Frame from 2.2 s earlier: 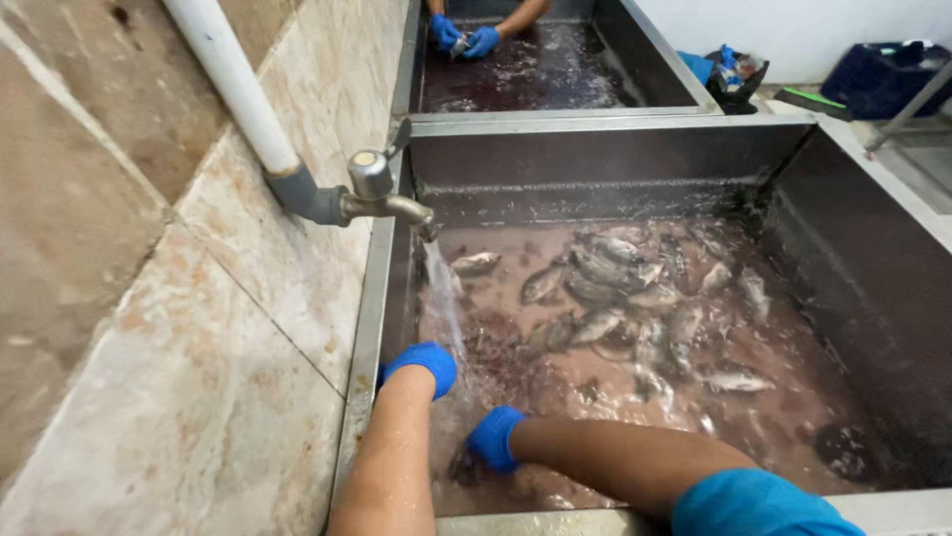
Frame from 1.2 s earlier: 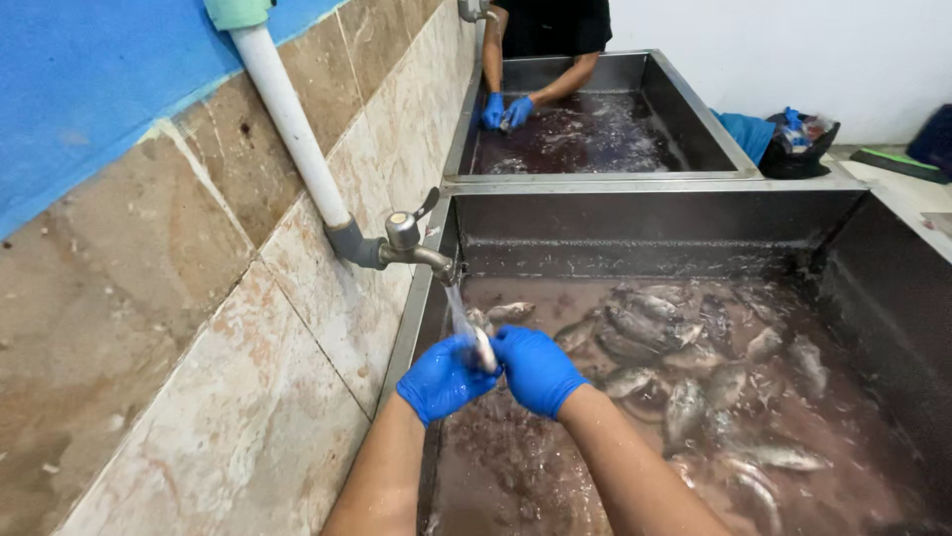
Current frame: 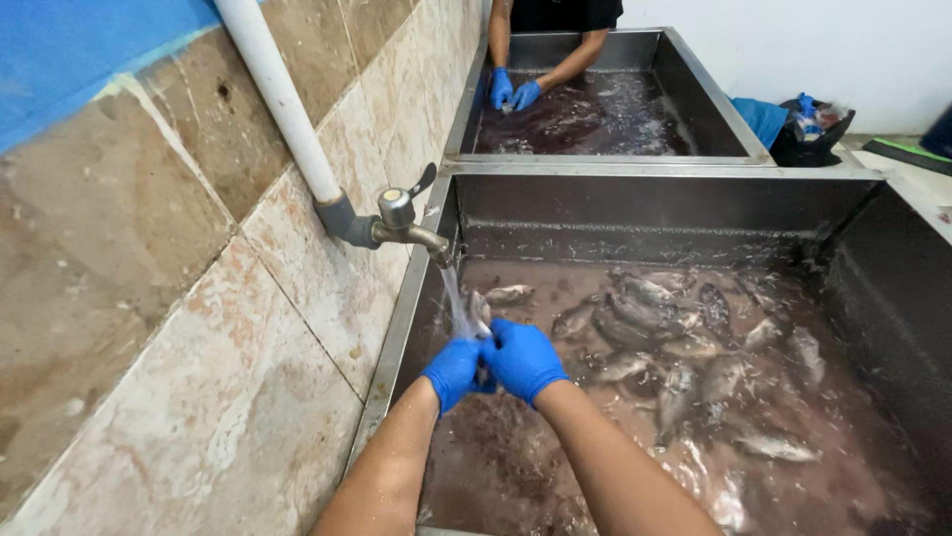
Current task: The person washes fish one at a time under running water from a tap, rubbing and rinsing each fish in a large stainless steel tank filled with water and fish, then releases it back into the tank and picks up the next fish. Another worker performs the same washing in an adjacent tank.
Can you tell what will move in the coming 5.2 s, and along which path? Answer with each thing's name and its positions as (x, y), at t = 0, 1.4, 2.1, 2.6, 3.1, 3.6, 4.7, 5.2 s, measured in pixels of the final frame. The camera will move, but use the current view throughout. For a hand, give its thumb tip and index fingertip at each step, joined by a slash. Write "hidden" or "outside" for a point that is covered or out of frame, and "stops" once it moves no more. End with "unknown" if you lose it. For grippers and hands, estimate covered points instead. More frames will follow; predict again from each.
small silver-grey fish: (480, 322) (479, 325) (478, 331) (484, 346) (482, 333) (487, 331) (479, 325) (478, 324)
left hand: (491, 348)/(494, 357) (477, 324)/(491, 339) (476, 348)/(476, 354) (483, 360)/(479, 366) (470, 347)/(464, 349) (481, 343)/(478, 356) (488, 349)/(485, 360) (472, 346)/(478, 352)
right hand: (485, 339)/(492, 339) (480, 335)/(483, 322) (470, 361)/(461, 357) (473, 386)/(467, 379) (465, 362)/(457, 366) (476, 357)/(478, 374) (488, 332)/(487, 339) (477, 323)/(482, 335)

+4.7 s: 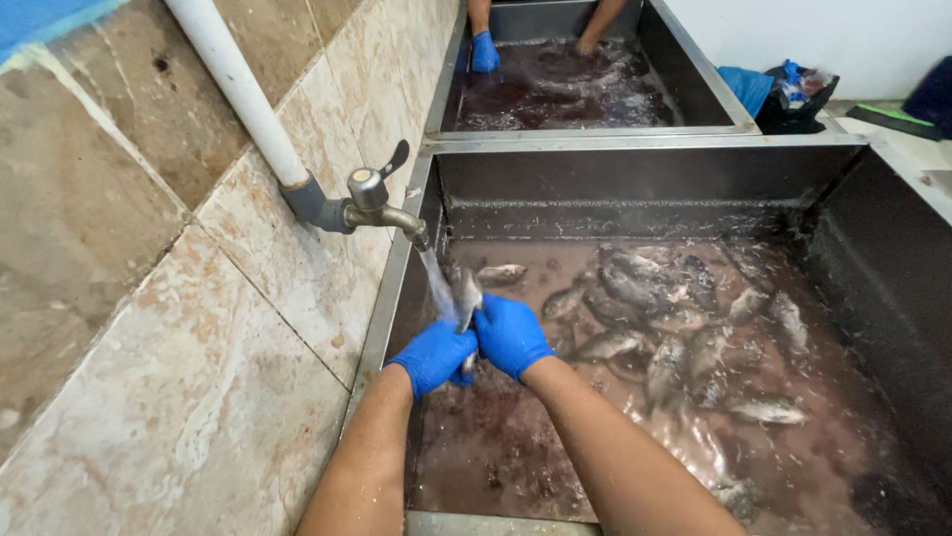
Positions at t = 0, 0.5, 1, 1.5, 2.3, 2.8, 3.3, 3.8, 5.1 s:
small silver-grey fish: (467, 307) (466, 306) (464, 298) (721, 278) hidden hidden hidden hidden hidden
dark-backed silver fish: hidden hidden hidden hidden hidden hidden (514, 341) (475, 312) (473, 309)
left hand: (477, 330)/(475, 342) (462, 328)/(468, 334) (466, 322)/(472, 331) (456, 356)/(456, 359) (465, 361)/(456, 368) (477, 352)/(471, 361) (486, 342)/(477, 354) (463, 280)/(474, 290) (485, 326)/(497, 328)
right hand: (476, 314)/(476, 320) (464, 305)/(470, 317) (465, 298)/(468, 308) (733, 296)/(720, 297) (620, 390)/(618, 361) (566, 383)/(550, 341) (513, 360)/(511, 360) (464, 328)/(471, 327) (474, 323)/(473, 314)

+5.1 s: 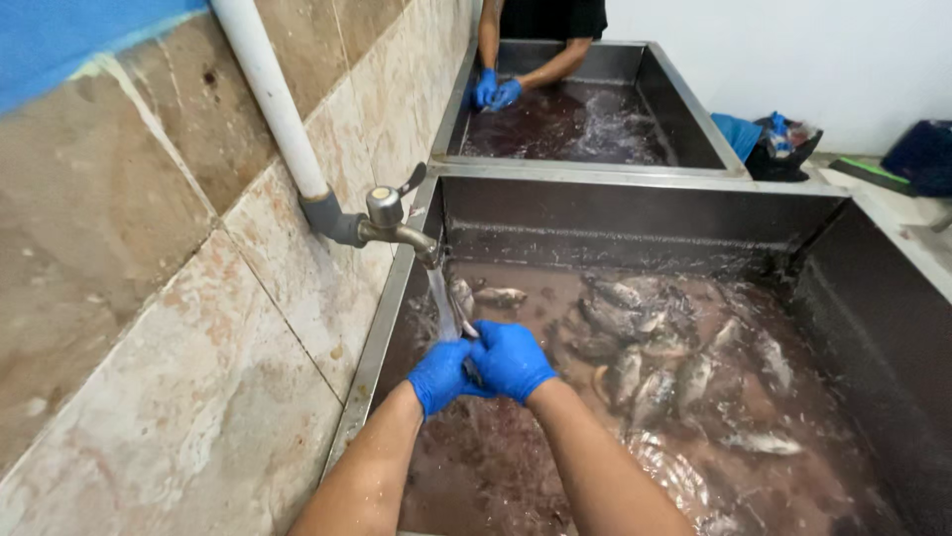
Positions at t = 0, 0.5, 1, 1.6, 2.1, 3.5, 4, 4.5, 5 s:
dark-backed silver fish: (467, 331) (476, 329) (477, 321) (480, 316) (469, 327) (459, 312) (467, 301) (470, 324) (458, 341)
left hand: (478, 348)/(490, 351) (478, 351)/(491, 365) (486, 353)/(476, 347) (464, 323)/(475, 342) (469, 310)/(476, 332) (447, 318)/(439, 316) (446, 321)/(428, 310) (444, 324)/(435, 316) (453, 366)/(455, 364)
right hand: (468, 344)/(467, 335) (480, 330)/(493, 335) (486, 326)/(493, 339) (480, 332)/(480, 323) (474, 332)/(477, 310) (447, 347)/(439, 349) (452, 333)/(441, 337) (458, 349)/(471, 366) (462, 355)/(485, 370)

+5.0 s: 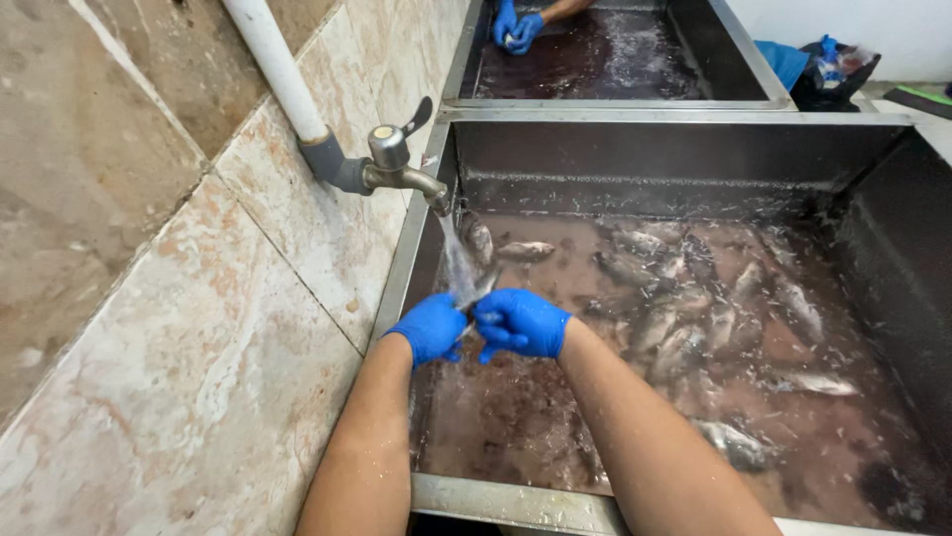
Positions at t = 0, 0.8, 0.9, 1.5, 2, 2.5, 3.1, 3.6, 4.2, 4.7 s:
dark-backed silver fish: (476, 293) (479, 290) (476, 291) (481, 262) outside hidden hidden hidden hidden hidden
plump grey fish: (735, 444) (735, 444) (735, 444) (735, 444) (735, 444) (735, 444) (697, 436) (480, 288) (474, 296) (488, 297)
left hand: (472, 318)/(474, 317) (469, 284)/(473, 288) (466, 284)/(469, 289) (457, 274)/(460, 246) (459, 297)/(456, 294) (456, 336)/(446, 345) (467, 337)/(457, 335) (485, 295)/(490, 315) (473, 297)/(474, 307) (489, 308)/(503, 314)
right hand: (480, 307)/(504, 322) (482, 273)/(491, 284) (481, 276)/(487, 287) (498, 264)/(498, 264) outside (929, 353)/(928, 332) (692, 449)/(697, 445) (481, 300)/(492, 302) (466, 305)/(475, 301) (486, 305)/(480, 297)

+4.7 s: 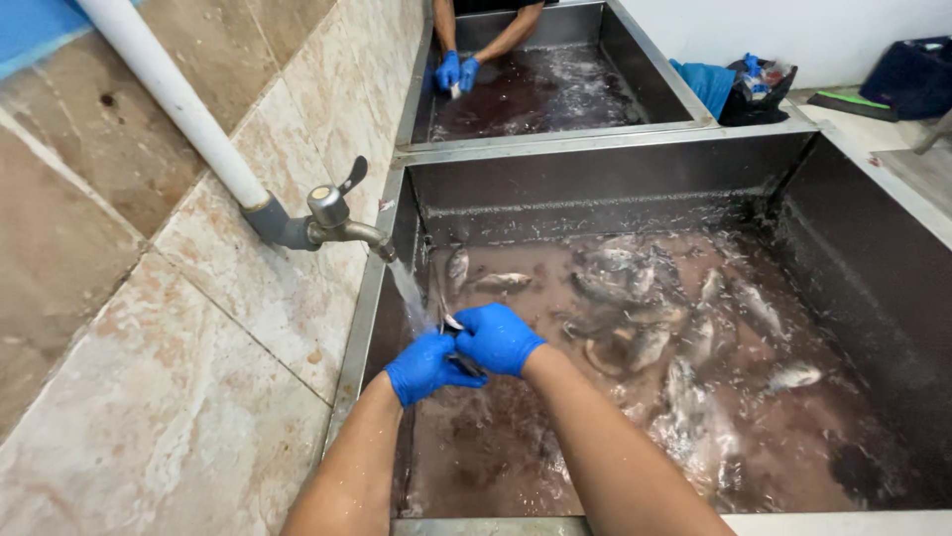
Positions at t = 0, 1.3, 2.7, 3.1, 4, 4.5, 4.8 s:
plump grey fish: (452, 332) (454, 350) (453, 303) (437, 298) (436, 301) (443, 309) (447, 312)
left hand: (462, 341)/(477, 346) (463, 324)/(473, 340) (452, 323)/(458, 330) (434, 308)/(450, 327) (432, 318)/(430, 325) (434, 318)/(433, 332) (433, 316)/(432, 333)
right hand: (458, 339)/(451, 332) (380, 213)/(381, 162) (459, 315)/(456, 320) (443, 320)/(441, 301) (435, 335)/(429, 329) (429, 343)/(423, 345) (429, 343)/(421, 346)

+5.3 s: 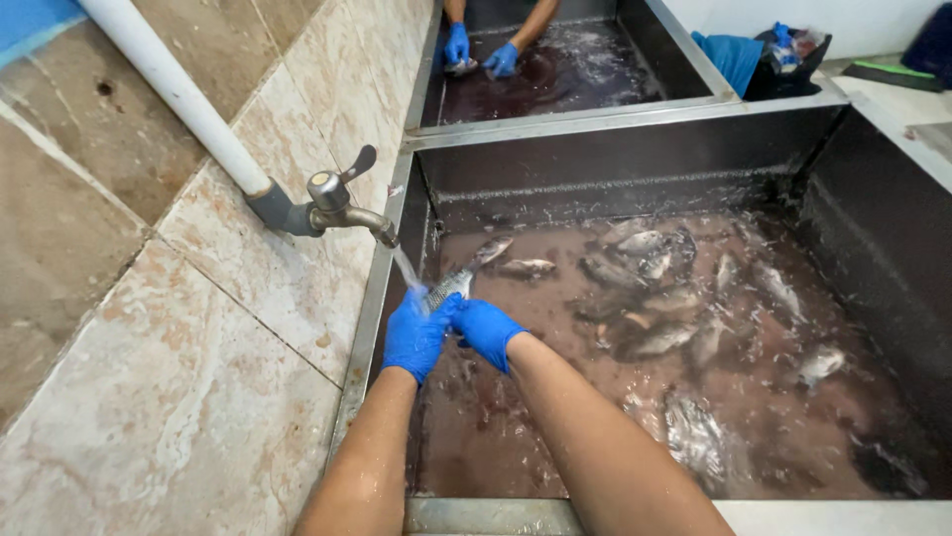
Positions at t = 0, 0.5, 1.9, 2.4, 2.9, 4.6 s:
plump grey fish: (449, 290) (452, 299) (457, 298) (447, 303) (437, 292) outside
left hand: (457, 299)/(430, 287) (444, 339)/(436, 293) (450, 302)/(451, 301) (438, 309)/(438, 321) (420, 294)/(429, 282) (460, 339)/(454, 349)
right hand: (443, 319)/(434, 324) (446, 322)/(451, 337) (453, 302)/(462, 303) (449, 313)/(452, 311) (448, 288)/(447, 292) outside

